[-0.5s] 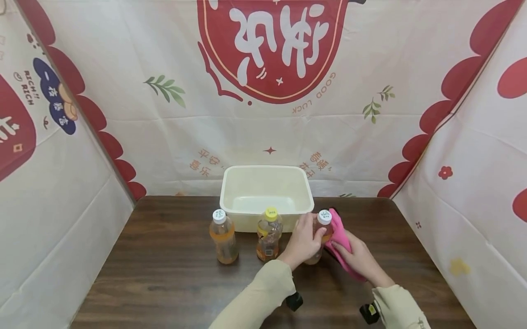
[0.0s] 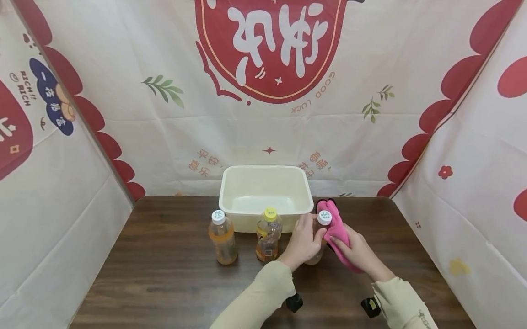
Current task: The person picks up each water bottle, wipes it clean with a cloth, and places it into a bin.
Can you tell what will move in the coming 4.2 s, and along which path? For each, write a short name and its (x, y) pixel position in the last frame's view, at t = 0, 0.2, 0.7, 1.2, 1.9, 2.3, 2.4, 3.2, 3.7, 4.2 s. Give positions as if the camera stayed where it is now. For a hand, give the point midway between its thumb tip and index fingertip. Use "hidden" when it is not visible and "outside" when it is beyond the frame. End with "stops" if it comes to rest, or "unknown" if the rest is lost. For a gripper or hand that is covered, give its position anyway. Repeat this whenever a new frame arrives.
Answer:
pink cloth with black trim: (338, 233) (339, 236) (333, 260) (342, 241) (336, 233) (332, 263) (331, 263) (348, 243) (352, 260) (353, 257)
right hand: (339, 233) (339, 238) (327, 260) (341, 239) (338, 233) (329, 255) (326, 258) (355, 248) (342, 257) (343, 253)

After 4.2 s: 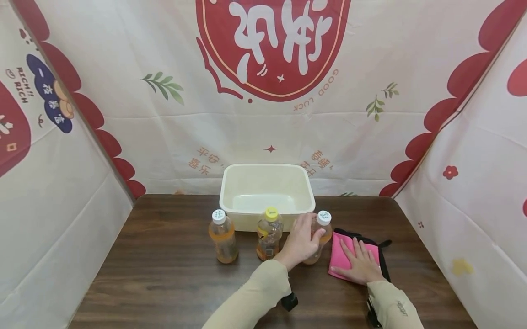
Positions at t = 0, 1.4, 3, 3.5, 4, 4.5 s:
white-capped bottle with orange label: (319, 239) (319, 240) (323, 205) (307, 158) (293, 169) (292, 183)
left hand: (329, 224) (330, 222) (339, 183) (316, 136) (305, 151) (303, 166)
right hand: (344, 253) (322, 213) (318, 200) (319, 211) stops

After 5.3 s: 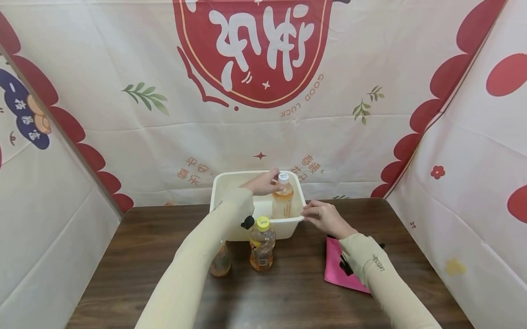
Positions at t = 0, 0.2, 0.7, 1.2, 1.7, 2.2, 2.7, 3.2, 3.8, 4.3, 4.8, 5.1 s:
left hand: (292, 183) (294, 184) (290, 181) (266, 171) (253, 219) (269, 228) stops
right hand: (311, 216) (311, 217) (311, 216) (310, 216) (310, 216) (309, 216) (309, 216) (309, 216) (324, 228) (337, 257) (338, 265) (337, 264)

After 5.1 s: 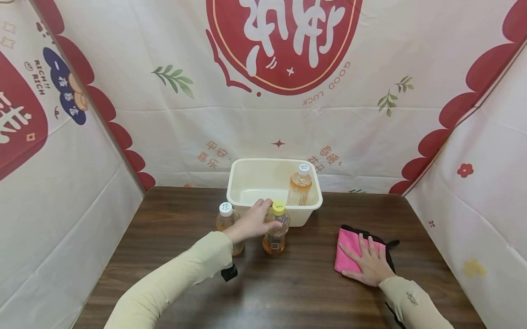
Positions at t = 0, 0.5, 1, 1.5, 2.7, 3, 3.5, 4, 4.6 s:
pink cloth with black trim: (362, 254) (363, 252) (363, 248) (360, 244) (295, 219) (291, 218) (295, 220) (295, 240) (294, 255)
right hand: (350, 256) (349, 252) (356, 245) (359, 242) (302, 222) (298, 224) (297, 227) (299, 243) (295, 255)

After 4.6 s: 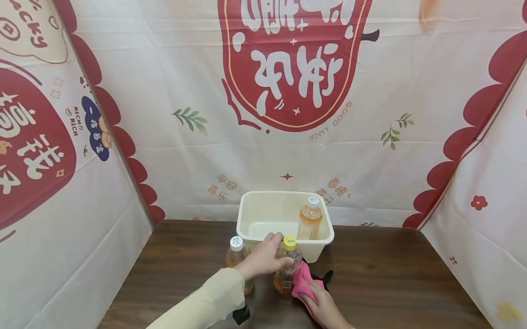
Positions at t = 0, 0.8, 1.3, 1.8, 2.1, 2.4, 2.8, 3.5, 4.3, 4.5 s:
pink cloth with black trim: (306, 285) (305, 254) (308, 271) (307, 289) (308, 277) (307, 250) (305, 253) (304, 279) (304, 247) (303, 248)
right hand: (306, 290) (310, 257) (312, 277) (307, 292) (313, 281) (312, 260) (310, 256) (305, 286) (310, 251) (308, 254)

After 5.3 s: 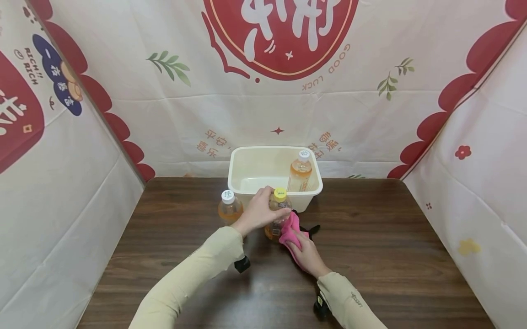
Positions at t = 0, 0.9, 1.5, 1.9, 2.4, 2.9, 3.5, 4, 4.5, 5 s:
pink cloth with black trim: (293, 234) (307, 205) (298, 216) (295, 237) (299, 232) (294, 204) (294, 231) (296, 235) (296, 202) (298, 212)
right hand: (294, 237) (313, 210) (302, 224) (297, 244) (303, 234) (300, 210) (296, 237) (297, 242) (301, 208) (302, 220)

